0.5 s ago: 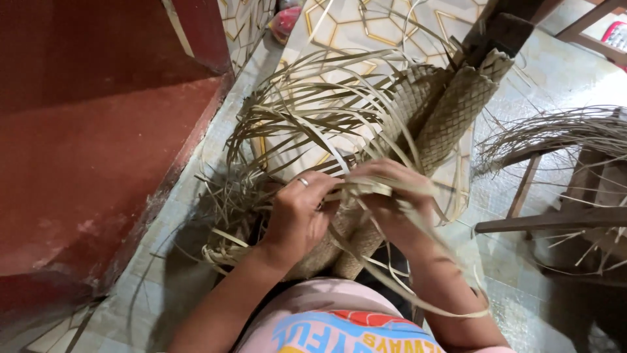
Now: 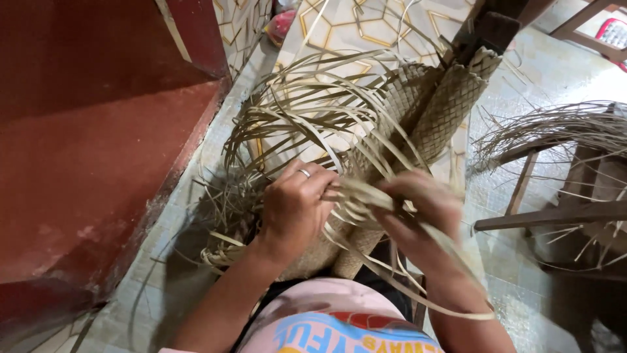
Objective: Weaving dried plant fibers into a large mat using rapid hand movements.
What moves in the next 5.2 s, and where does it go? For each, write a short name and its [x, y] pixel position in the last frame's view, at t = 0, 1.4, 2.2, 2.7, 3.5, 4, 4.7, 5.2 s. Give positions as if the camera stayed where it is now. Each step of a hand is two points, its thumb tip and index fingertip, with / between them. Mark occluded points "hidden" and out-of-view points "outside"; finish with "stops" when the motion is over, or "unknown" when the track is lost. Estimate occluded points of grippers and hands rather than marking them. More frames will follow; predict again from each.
woven straw mat with loose fiber ends: [377, 167] [379, 166] [380, 174] [384, 177] [372, 178] [363, 171] [370, 177] [365, 171]
left hand: [333, 181]/[335, 182] [342, 177]/[341, 174] [339, 175]/[344, 180] [338, 112]/[342, 122] [303, 191]/[311, 178] [302, 190]/[304, 190] [318, 186]/[311, 190] [296, 181]/[292, 184]
right hand: [371, 200]/[369, 194] [395, 266]/[397, 199] [348, 272]/[334, 241] [427, 237]/[420, 208] [396, 230]/[388, 213] [332, 188]/[328, 128] [362, 170]/[356, 163] [352, 171]/[360, 179]

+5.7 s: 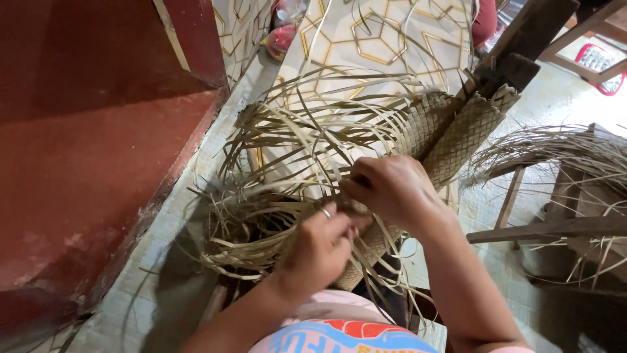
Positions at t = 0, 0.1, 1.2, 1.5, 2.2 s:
left hand: [347, 231]/[363, 223] [341, 222]/[359, 213] [336, 192]/[334, 194] [304, 192]/[308, 192] [322, 191]/[319, 191]
right hand: [347, 186]/[361, 187] [356, 186]/[358, 180] [349, 189]/[343, 188] [348, 185]/[342, 185] [329, 153]/[335, 154]

